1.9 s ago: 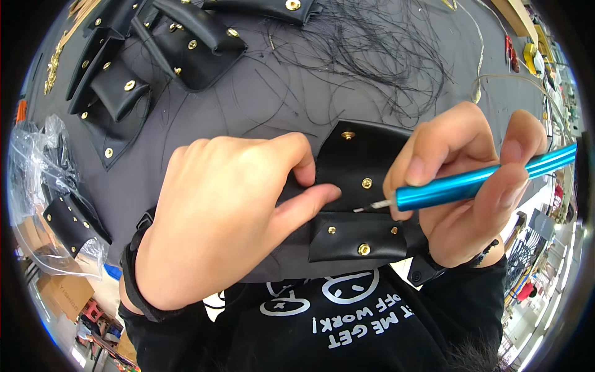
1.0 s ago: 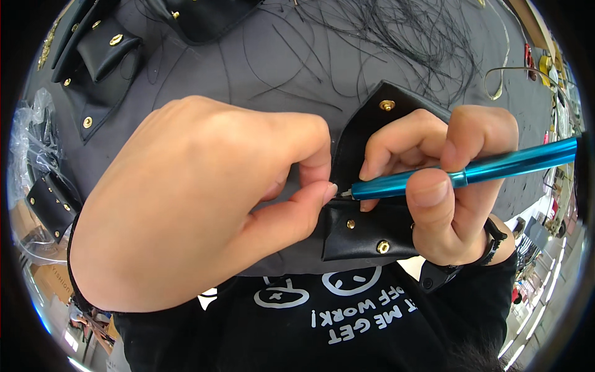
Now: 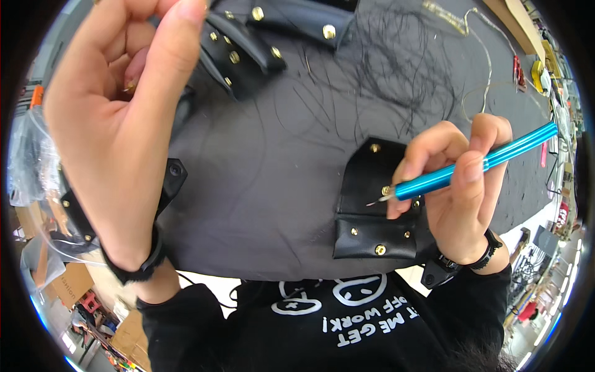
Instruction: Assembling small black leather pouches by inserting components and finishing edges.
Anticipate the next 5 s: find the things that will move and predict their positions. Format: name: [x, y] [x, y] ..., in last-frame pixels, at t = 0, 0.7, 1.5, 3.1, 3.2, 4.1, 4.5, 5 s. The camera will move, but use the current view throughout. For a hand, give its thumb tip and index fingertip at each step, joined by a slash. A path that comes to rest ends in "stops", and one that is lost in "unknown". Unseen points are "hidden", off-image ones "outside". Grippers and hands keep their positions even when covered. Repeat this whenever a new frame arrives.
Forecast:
blue thread burner pen: [476, 166] [528, 104] [555, 101] [472, 44] [471, 44] [466, 40] [490, 53] [494, 67]
black leather pouch: [377, 203] [380, 256] stops
black leather pouch: [297, 19] [303, 17] [424, 111] [415, 76] [414, 75] [404, 72] [410, 85] [403, 110]
left hand: [186, 21]/[184, 19] [270, 34]/outside [400, 173]/[418, 138] [377, 13]/[345, 23] [376, 12]/[344, 22] [373, 9]/[368, 2] [366, 27]/[360, 13] [340, 113]/[360, 52]
right hand: [485, 153]/[470, 136] [534, 87]/[521, 82] unknown

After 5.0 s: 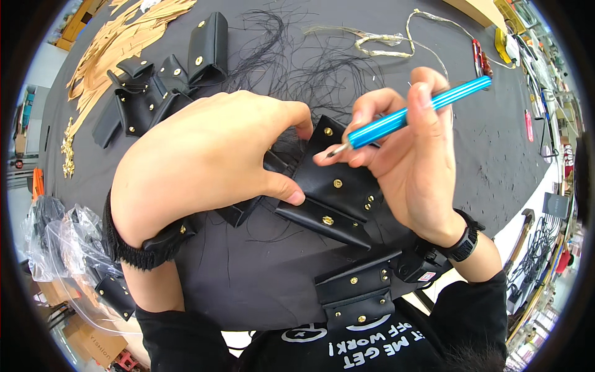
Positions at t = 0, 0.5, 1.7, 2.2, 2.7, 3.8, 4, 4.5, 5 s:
blue thread burner pen: [418, 111] [390, 135] [365, 150] [357, 157] [365, 151] [501, 81] [501, 93] [403, 152] [368, 169]
black leather pouch: [333, 186] [325, 203] [315, 203] [312, 204] [317, 202] [391, 156] [365, 171] [343, 195] [323, 189]
left hand: [287, 197]/[294, 136] [270, 215]/[278, 153] [289, 179]/[278, 168] [291, 180]/[275, 172] [284, 172]/[271, 166] [326, 172]/[336, 170] [317, 214]/[321, 213] [271, 219]/[282, 191] [281, 212]/[282, 206]
right hand: [435, 78]/[409, 81] [361, 127]/[362, 122] [342, 145]/[349, 126] [344, 148]/[347, 126] [343, 145]/[349, 123] [512, 64]/[490, 69] [513, 71]/[489, 76] [384, 140]/[380, 130] [345, 169]/[354, 146]

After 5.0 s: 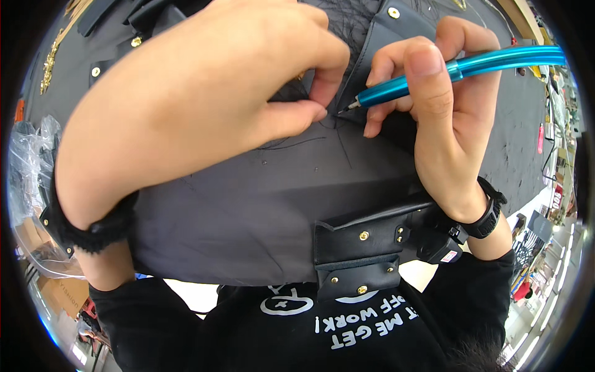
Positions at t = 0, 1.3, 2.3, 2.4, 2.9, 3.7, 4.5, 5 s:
blue thread burner pen: [456, 70] [510, 64] [480, 33] [485, 33] [481, 33] [545, 68] [563, 90] [564, 92]
black leather pouch: [386, 79] [409, 74] [405, 76] [405, 77] [405, 80] [398, 79] [479, 66] [343, 252]
left hand: [300, 109]/[311, 94] [313, 46]/[311, 18] [357, 19]/[355, 6] [369, 12]/outside [390, 21]/[371, 8] [378, 43]/[339, 16] unknown
right hand: [435, 54]/[435, 42] [515, 41]/[494, 23] [462, 19]/[460, 14] [464, 18]/[461, 14] [459, 20]/[458, 19] [549, 56]/[536, 50] unknown

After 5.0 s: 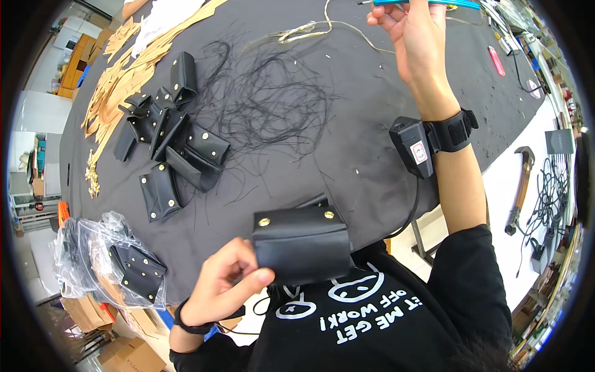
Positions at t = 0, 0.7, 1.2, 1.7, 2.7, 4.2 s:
blue thread burner pen: [426, 2] [424, 2] outside [442, 2] [448, 4] [321, 45]
black leather pouch: [301, 245] [279, 235] [274, 241] stops
black leather pouch: [183, 76] [183, 76] [183, 76] [178, 69] [149, 82] [279, 92]
left hand: [269, 274]/[251, 272] [285, 279]/[285, 277] [320, 179]/[294, 149] [199, 86]/[179, 81] [165, 73]/[158, 57] [260, 105]/[253, 107]
right hand: outside outside outside outside outside [299, 38]/[313, 40]

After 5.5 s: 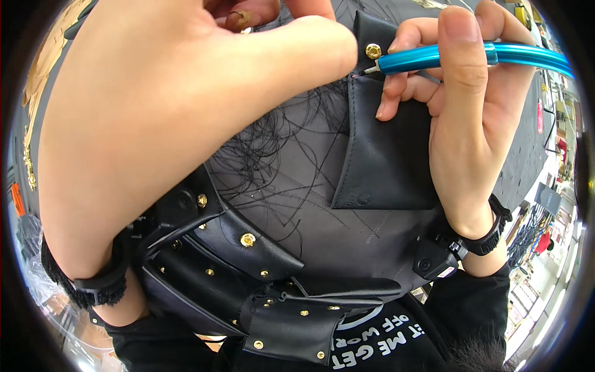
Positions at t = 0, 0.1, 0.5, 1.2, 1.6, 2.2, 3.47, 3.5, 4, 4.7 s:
blue thread burner pen: [483, 54] [483, 52] [493, 54] [498, 157] [463, 131] [462, 149] [483, 137] [498, 115] [553, 65] hidden
black leather pouch: [386, 130] [383, 132] [389, 129] [392, 137] [367, 152] [369, 167] [370, 164] [387, 141] [381, 89] [390, 199]
left hand: [297, 31]/[294, 43] [296, 32]/[292, 43] [290, 24]/[288, 33] [282, 197]/[274, 174] [296, 199]/[277, 186] [305, 224]/[276, 204] [295, 176]/[287, 155] [299, 160]/[292, 139] [388, 57]/outside [328, 256]/[353, 243]
right hand: [475, 34]/[463, 27] [475, 33]/[461, 25] [490, 30]/[467, 18] [488, 128]/[478, 94] [443, 100]/[443, 77] [444, 134]/[457, 94] [486, 97]/[469, 69] [508, 81]/[479, 59] unknown

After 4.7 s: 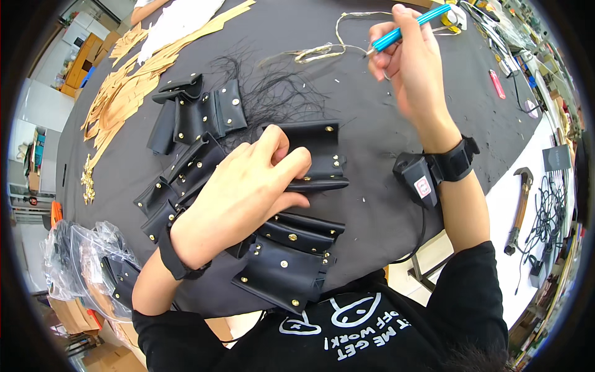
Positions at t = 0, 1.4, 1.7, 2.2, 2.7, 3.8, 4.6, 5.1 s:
blue thread burner pen: [409, 28] [329, 73] [327, 73] [320, 80] [317, 84] [318, 81] [297, 128] [291, 135]
black leather pouch: [307, 156] [296, 146] [294, 143] [287, 140] [288, 142] [287, 137] [266, 144] [265, 151]
left hand: [290, 202]/[287, 173] [236, 125]/[226, 120] [233, 123]/[224, 123] [225, 126]/[215, 126] [227, 128]/[214, 129] [225, 130]/[218, 126] [244, 165]/[248, 146] [246, 166]/[245, 156]
right hand: [398, 8]/[394, 21] [314, 64]/[313, 59] [310, 67]/[314, 63] [311, 75]/[314, 62] [314, 73]/[315, 60] [310, 73]/[313, 63] [282, 137]/[292, 117] [275, 154]/[290, 127]

